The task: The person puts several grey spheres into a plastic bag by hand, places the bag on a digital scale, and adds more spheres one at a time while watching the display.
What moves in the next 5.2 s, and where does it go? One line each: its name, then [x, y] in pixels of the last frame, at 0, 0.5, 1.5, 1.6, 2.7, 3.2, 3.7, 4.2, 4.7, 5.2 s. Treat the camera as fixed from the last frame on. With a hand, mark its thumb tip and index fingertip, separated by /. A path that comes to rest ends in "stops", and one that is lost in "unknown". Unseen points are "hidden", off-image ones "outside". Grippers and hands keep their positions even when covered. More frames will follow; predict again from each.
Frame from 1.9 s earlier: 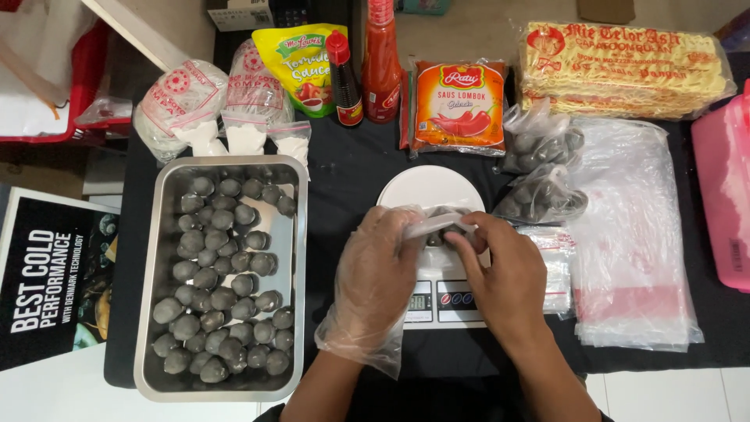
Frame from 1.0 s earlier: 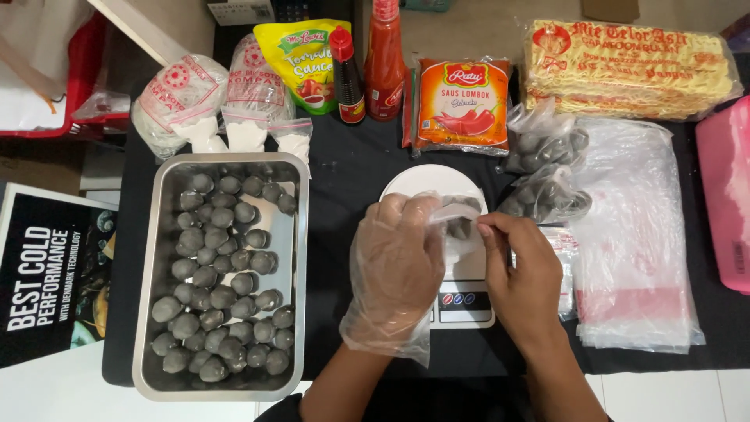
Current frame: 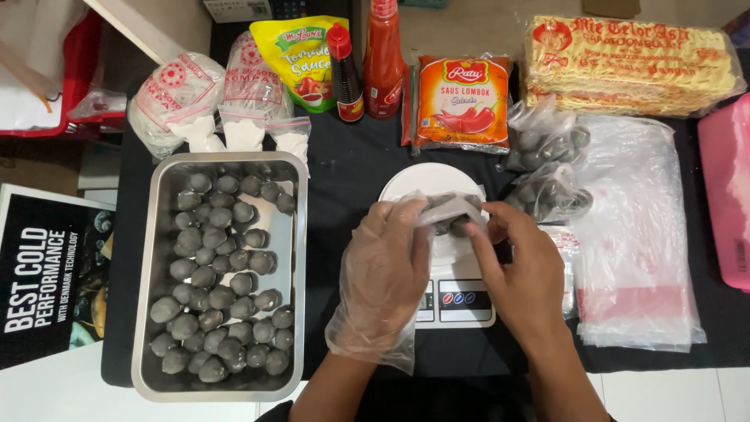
clear plastic bag of grey spheres: [450, 215] [445, 219] [453, 218] [453, 218] [438, 222] [438, 222] [438, 222] [438, 222] [438, 222] [443, 229]
grey sphere: [220, 298] [220, 298] [220, 298] [220, 298] hidden hidden hidden hidden [382, 278] hidden
left hand: [425, 225]/[420, 199] [452, 225]/[425, 210] [447, 223]/[435, 211] [440, 221]/[429, 205] [286, 267]/[270, 246] [264, 276]/[249, 249] [249, 289]/[230, 267] [228, 313]/[225, 280] [384, 286]/[390, 262] [437, 237]/[414, 185]
right hand: [470, 229]/[484, 207] [470, 226]/[468, 210] [477, 226]/[470, 213] [478, 225]/[473, 211] [573, 292]/[563, 287] [566, 280]/[559, 272] [558, 273]/[552, 266] [539, 272]/[531, 263] [460, 251]/[488, 213] [473, 251]/[469, 218]

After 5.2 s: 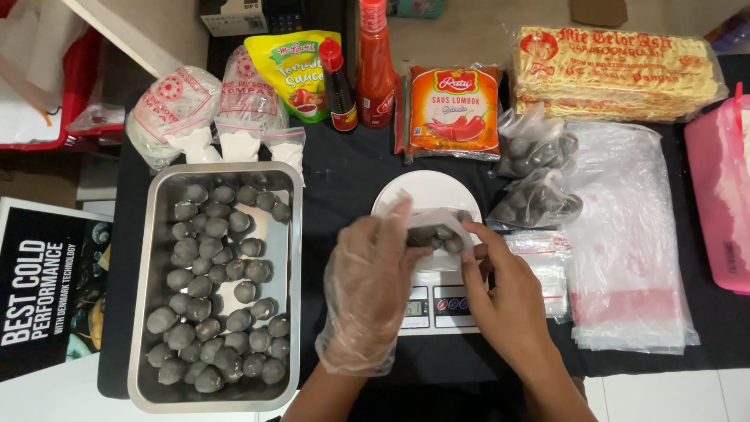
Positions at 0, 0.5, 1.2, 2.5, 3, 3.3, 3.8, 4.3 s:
left hand: [430, 244]/[406, 193] [409, 238]/[403, 226] [414, 243]/[411, 215] [419, 237]/[405, 212] [341, 271]/[327, 244] [259, 291]/[246, 276] [231, 291]/[211, 271] [261, 290]/[241, 256]
right hand: [466, 256]/[462, 224] [462, 259]/[455, 231] [457, 245]/[467, 220] [461, 237]/[465, 215] [528, 294]/[520, 279] [580, 292]/[574, 278] stops

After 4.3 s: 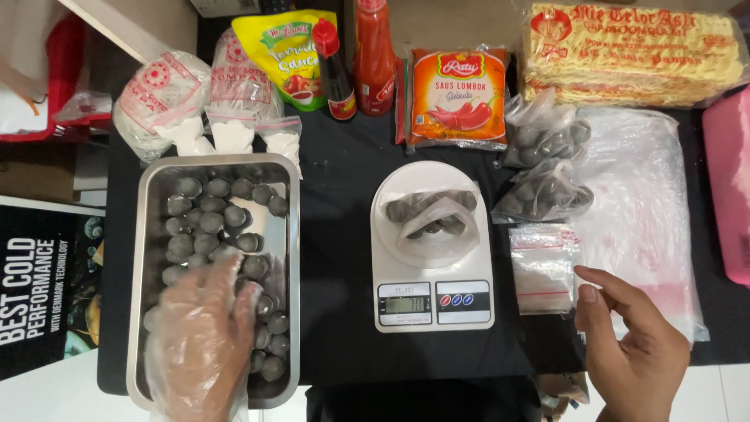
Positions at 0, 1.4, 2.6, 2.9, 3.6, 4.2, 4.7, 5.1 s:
grey sphere: [265, 305] [265, 305] [265, 305] [265, 305] hidden hidden hidden [261, 286]
left hand: [256, 286]/[235, 251] [439, 254]/[440, 235] [419, 255]/[405, 217] [417, 256]/[398, 219] [260, 320]/[254, 279] [259, 313]/[267, 286] [271, 297]/[256, 272] [259, 293]/[264, 269]
right hand: [589, 287]/[585, 271] [464, 254]/[468, 218] [463, 251]/[467, 215] [463, 254]/[474, 212] [554, 300]/[549, 280] [534, 293]/[527, 275] [525, 293]/[519, 270] [519, 298]/[509, 276]

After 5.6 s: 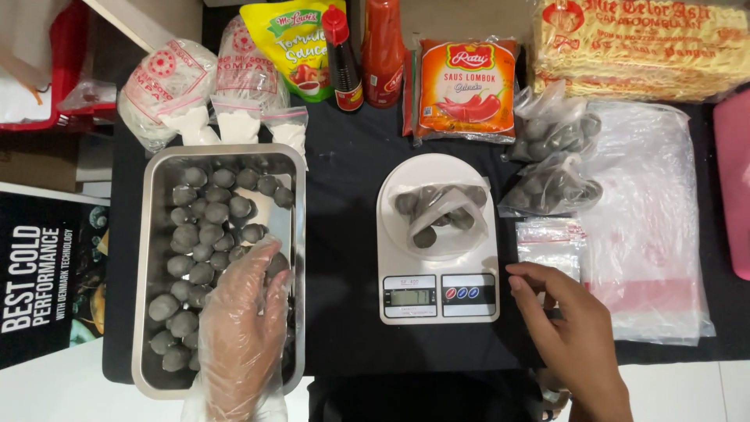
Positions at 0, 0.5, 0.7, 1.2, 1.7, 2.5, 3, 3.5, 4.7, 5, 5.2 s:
grey sphere: [277, 265] hidden hidden hidden [437, 229] stops
left hand: [282, 278]/[276, 244] [405, 258]/[406, 245] [458, 253]/[458, 240] [455, 239]/[440, 223] [436, 239]/[421, 201] [357, 284]/[342, 248] [252, 269]/[236, 253] [246, 283]/[214, 256] [265, 282]/[213, 224] [236, 283]/[239, 225] [223, 259]/[235, 194]
right hand: [518, 285]/[508, 271] [490, 250]/[494, 224] [475, 241]/[483, 208] [481, 240]/[479, 210] [477, 230]/[479, 213] [539, 275]/[537, 254] [578, 278]/[572, 268] [577, 280]/[570, 270] [563, 273]/[558, 261] [557, 272]/[553, 262] [555, 273]/[550, 261]

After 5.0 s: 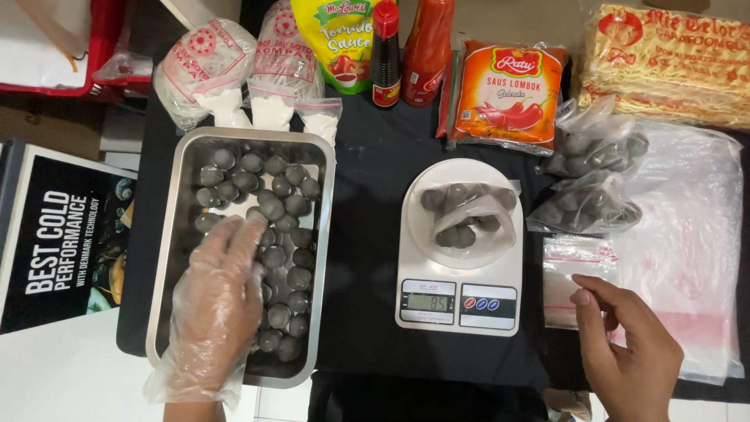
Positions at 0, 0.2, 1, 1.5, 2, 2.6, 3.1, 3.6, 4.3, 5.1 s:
clear plastic bag of grey spheres: [470, 213] [470, 213] [470, 213] [470, 212] [474, 212] [474, 218] [474, 218] [474, 218] [472, 248] [484, 254]
grey sphere: hidden hidden hidden [473, 226] [480, 226] [487, 239] [487, 239] [487, 239] hidden hidden
left hand: [254, 269]/[264, 212] [245, 244]/[264, 181] [353, 277]/[351, 244] [494, 247]/[505, 227] [467, 270]/[505, 237] [385, 269]/[380, 235] [341, 266]/[332, 231] [434, 271]/[424, 230] [445, 260]/[432, 255] [468, 279]/[458, 289]
right hand: [584, 293]/[580, 282] [582, 294]/[577, 281] [502, 261]/[523, 225] [506, 250]/[510, 218] [511, 251]/[511, 219] [565, 293]/[562, 270] [583, 299]/[576, 284] [531, 266]/[530, 232] [518, 258]/[508, 242] [497, 288]/[498, 274]

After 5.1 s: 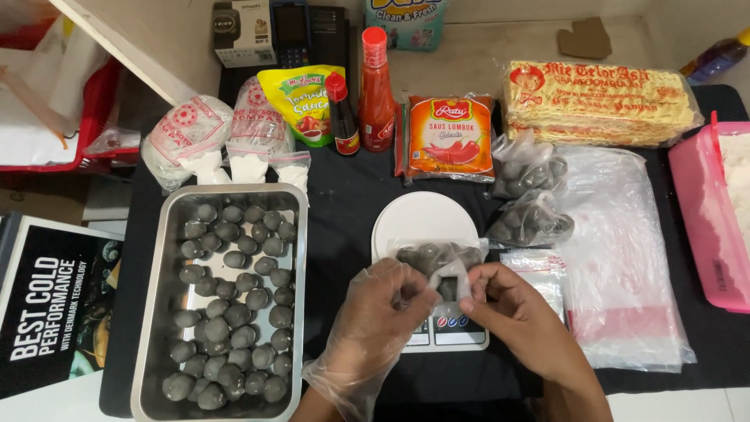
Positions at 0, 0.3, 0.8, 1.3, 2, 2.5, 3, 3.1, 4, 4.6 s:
clear plastic bag of grey spheres: [443, 270] [442, 282] [438, 282] [442, 262] [433, 263] [436, 244] [433, 252] [429, 261] [432, 270] [438, 268]
left hand: [433, 294]/[425, 304] [418, 287]/[415, 300] [409, 278]/[417, 290] [427, 296]/[414, 296] [418, 290]/[410, 308] [421, 285]/[423, 272] [399, 287]/[410, 291] [407, 295]/[418, 292] [427, 318]/[423, 314] [407, 299]/[407, 320]
right hand: [463, 302]/[463, 289] [460, 294]/[467, 293] [478, 274]/[484, 267] [476, 287]/[488, 254] [465, 280]/[474, 289] [464, 276]/[470, 262] [481, 282]/[473, 269] [487, 281]/[464, 272] [466, 302]/[468, 306] [482, 289]/[473, 256]

